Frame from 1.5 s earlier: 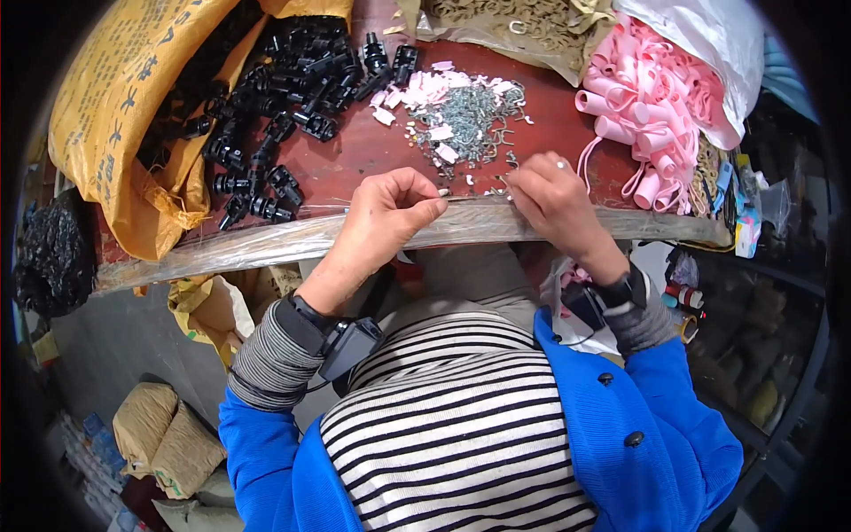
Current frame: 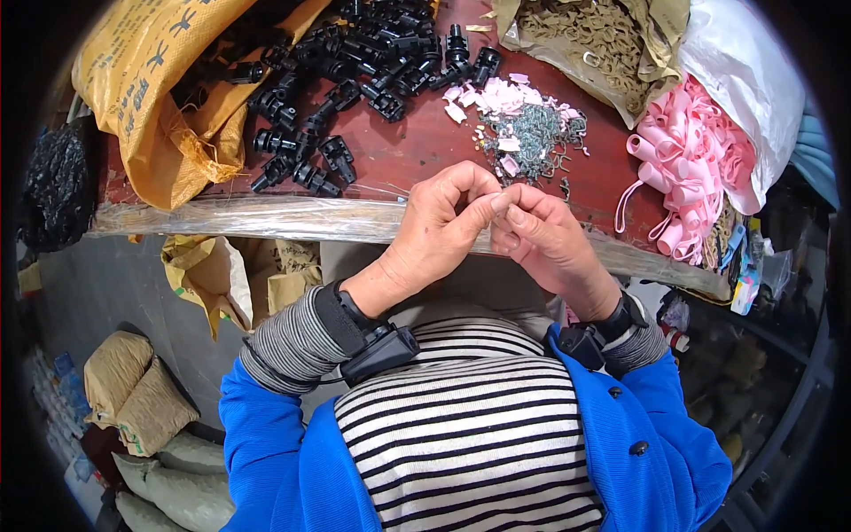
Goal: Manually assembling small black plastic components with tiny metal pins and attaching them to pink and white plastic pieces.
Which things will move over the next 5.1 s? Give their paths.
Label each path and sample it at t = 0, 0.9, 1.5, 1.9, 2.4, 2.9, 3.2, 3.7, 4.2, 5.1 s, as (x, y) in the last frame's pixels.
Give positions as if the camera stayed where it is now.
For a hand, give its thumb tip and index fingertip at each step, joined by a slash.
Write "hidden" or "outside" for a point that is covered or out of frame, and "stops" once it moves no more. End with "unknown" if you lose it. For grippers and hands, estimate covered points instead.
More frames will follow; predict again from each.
black plastic component: (383, 102) (466, 153) (481, 173) (482, 170) (487, 186) (487, 202) (494, 202) (486, 189) (484, 180) (484, 173)
small metal spring pin: (500, 202) (481, 205) (482, 199) (489, 191) hidden hidden hidden hidden hidden hidden
small metal wire clip: hidden hidden hidden hidden hidden hidden hidden hidden (540, 202) (504, 193)
left hand: (507, 199)/(493, 204) (423, 123)/(450, 111) (477, 176)/(476, 151) (464, 173)/(478, 161) (466, 185)/(481, 184) (480, 208)/(488, 208) (479, 205)/(489, 203) (472, 194)/(482, 189) (471, 187)/(480, 183) (471, 187)/(487, 174)
right hand: (516, 209)/(496, 209) (498, 209)/(495, 204) (493, 202)/(490, 199) (500, 196)/(497, 190) (500, 200)/(498, 193) (499, 217)/(501, 214) (526, 213)/(530, 208) (557, 182)/(565, 174) (549, 208)/(548, 194) (513, 197)/(512, 200)

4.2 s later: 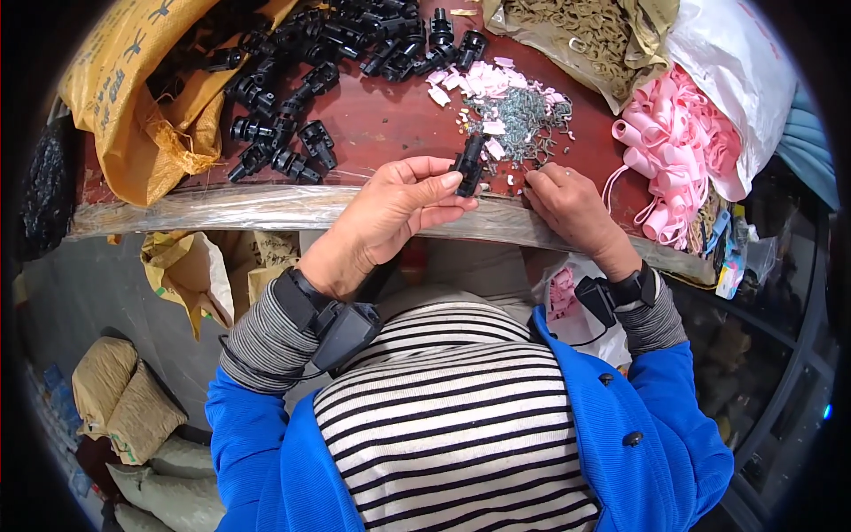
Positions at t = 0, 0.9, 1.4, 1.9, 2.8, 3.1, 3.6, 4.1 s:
black plastic component: (469, 165) (470, 158) (481, 173) (481, 179) (492, 187) (495, 194) (488, 187) (466, 180)
small metal wire clip: (524, 188) (489, 178) (487, 185) hidden hidden hidden hidden hidden
left hand: (455, 172)/(464, 168) (455, 172)/(471, 159) (458, 184)/(478, 178) (466, 191)/(482, 184) (479, 208)/(490, 177) (478, 221)/(487, 184) (471, 207)/(482, 179) (452, 194)/(464, 171)
right hand: (534, 194)/(532, 179) (498, 182)/(497, 186) (497, 187)/(502, 184) (499, 202)/(498, 196) (507, 217)/(503, 208) (510, 226)/(506, 218) (491, 218)/(505, 183) (571, 73)/(576, 61)

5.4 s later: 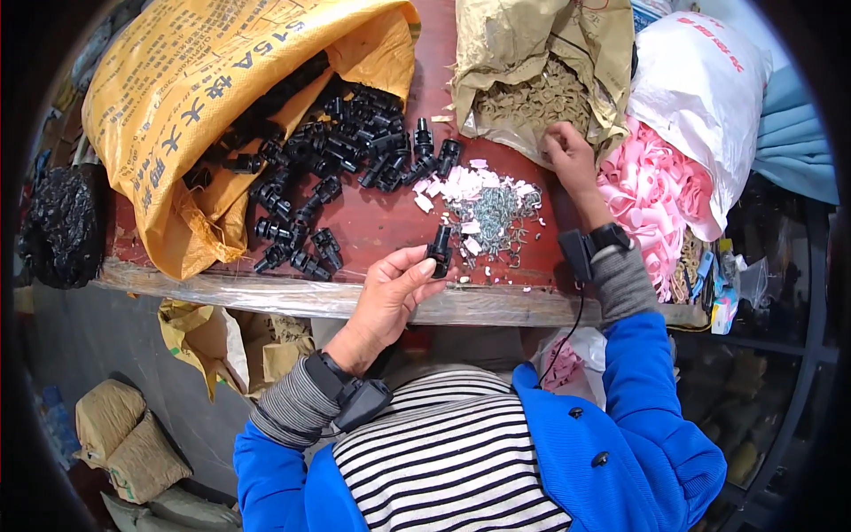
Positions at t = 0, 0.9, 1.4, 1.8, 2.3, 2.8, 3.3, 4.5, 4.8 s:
black plastic component: (439, 251) (452, 271) (454, 302) (452, 328) (442, 285) (429, 217) (454, 237) (466, 260) (473, 270)
tan plastic clip: hidden (490, 267) (466, 291) (460, 322) (440, 290) (436, 227) (451, 250) (458, 264) (465, 271)
pink plastic handle sleeve: (596, 207) (596, 207) (596, 207) (596, 207) (596, 207) (596, 207) (596, 207) (573, 220) (525, 281)
left hand: (428, 262)/(440, 250) (440, 279)/(448, 269) (441, 289)/(451, 293) (444, 311)/(454, 319) (435, 292)/(438, 285) (434, 233)/(429, 220) (445, 250)/(448, 238) (458, 265)/(460, 253) (461, 271)/(466, 258)
right hand: (546, 143)/(543, 133) (499, 258)/(489, 247) (480, 299)/(470, 266) (472, 326)/(454, 302) (485, 254)/(485, 243) (483, 236)/(484, 232) (462, 261)/(464, 248) (574, 220)/(576, 196) (528, 250)/(502, 247)

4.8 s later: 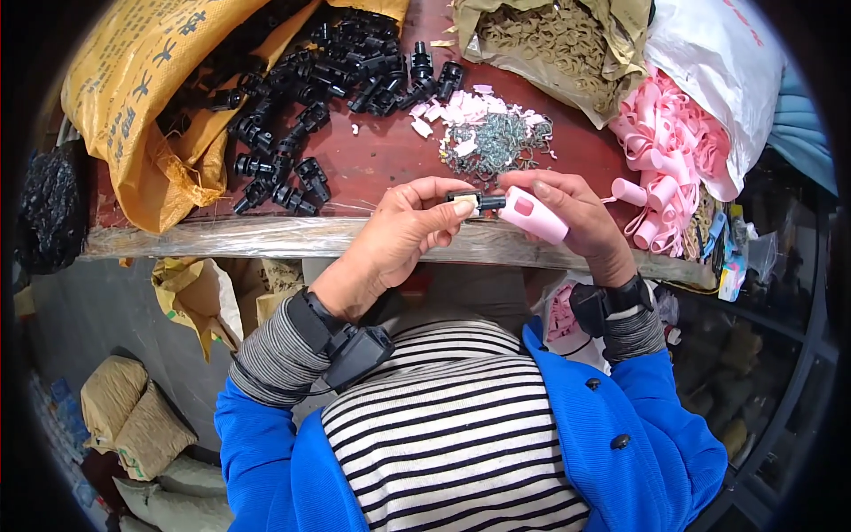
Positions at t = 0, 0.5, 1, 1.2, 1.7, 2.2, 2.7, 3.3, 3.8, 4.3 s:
black plastic component: (476, 202) (463, 215) (462, 223) (484, 256) (493, 232) hidden hidden hidden hidden hidden
pink plastic handle sleeve: (535, 217) (508, 223) (493, 252) (504, 270) (519, 259) (512, 234) (468, 236) (472, 221) (480, 244) hidden
left hand: (462, 202)/(468, 190) (466, 217)/(469, 205) (463, 223)/(469, 209) (477, 240)/(480, 222) (507, 260)/(507, 232) (503, 228)/(508, 210) (459, 167)/(488, 179) (443, 140)/(480, 150) (474, 179)/(480, 163) (315, 144)/(306, 119)
right hand: (539, 181)/(508, 178) (516, 177)/(488, 183) (497, 252)/(471, 194) (495, 308)/(468, 216) (522, 289)/(498, 211) (513, 237)/(496, 198) (458, 246)/(450, 203) (456, 231)/(452, 192) (486, 259)/(472, 233) (609, 325)/(616, 319)

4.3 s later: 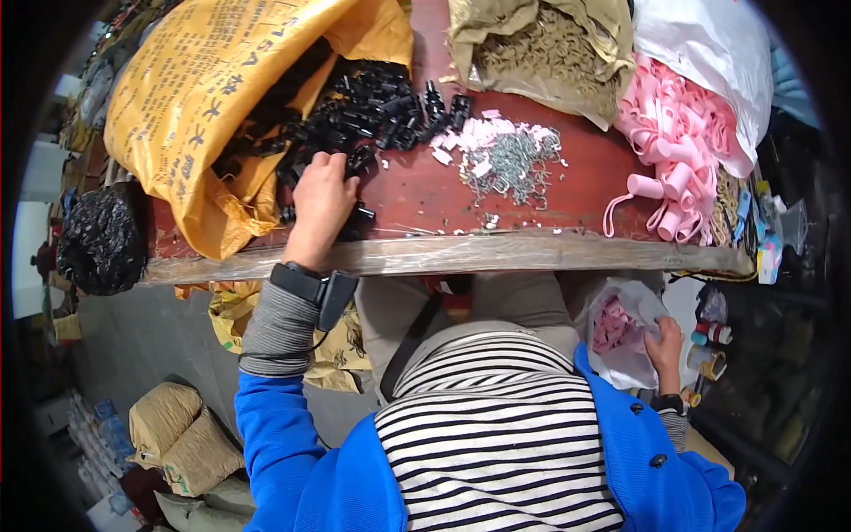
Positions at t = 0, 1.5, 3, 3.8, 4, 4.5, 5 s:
black plastic component: hidden (403, 193) (410, 229) (467, 227) (467, 235) (473, 250) (454, 220)
black plastic component: (356, 161) (354, 183) stops
left hand: (354, 180)/(343, 159) (371, 204)/(390, 199) (405, 214)/(419, 218) (458, 220)/(473, 225) (463, 230)/(479, 232) (466, 233)/(482, 233) (439, 223)/(454, 221)
right hand: (650, 326)/(656, 319) (513, 208)/(513, 201) (493, 209)/(498, 204) (472, 237)/(474, 235) (473, 246)/(477, 243) (474, 247)/(480, 244) (477, 224)/(480, 222)

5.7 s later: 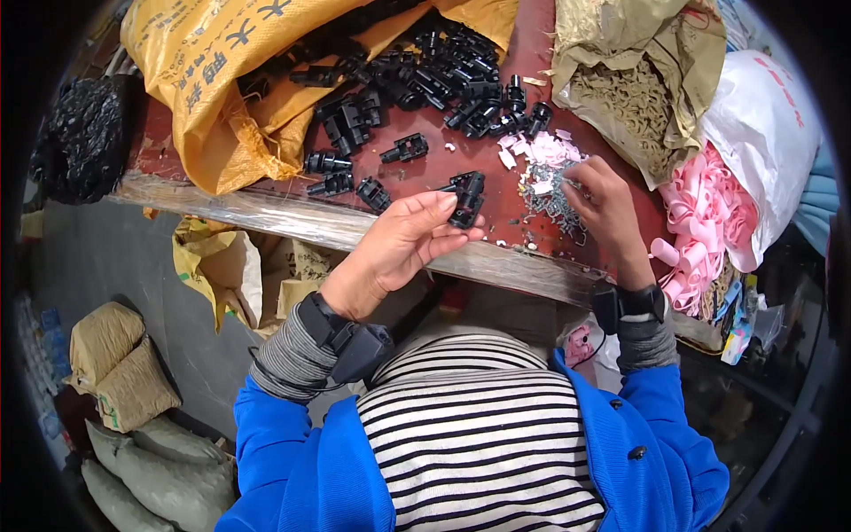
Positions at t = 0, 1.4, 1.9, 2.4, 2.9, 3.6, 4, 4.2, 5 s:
black plastic component: (467, 198) (465, 200) (467, 197) (470, 184) (510, 201) (540, 206) (531, 202) stops
small metal wire clip: hidden hidden hidden (602, 187) (590, 200) (555, 226) (542, 216) stops
left hand: (446, 195)/(470, 201) (442, 199)/(458, 201) (442, 197)/(454, 196) (448, 183)/(463, 183) (492, 199)/(504, 199) (524, 207)/(540, 207) (517, 204)/(528, 200) stops
right hand: (570, 185)/(575, 176) (600, 198)/(604, 196) (605, 195)/(605, 202) (598, 191)/(597, 204) (585, 205)/(592, 220) (555, 234)/(557, 250) (542, 223)/(545, 239) (547, 217)/(545, 232) (554, 215)/(555, 219)

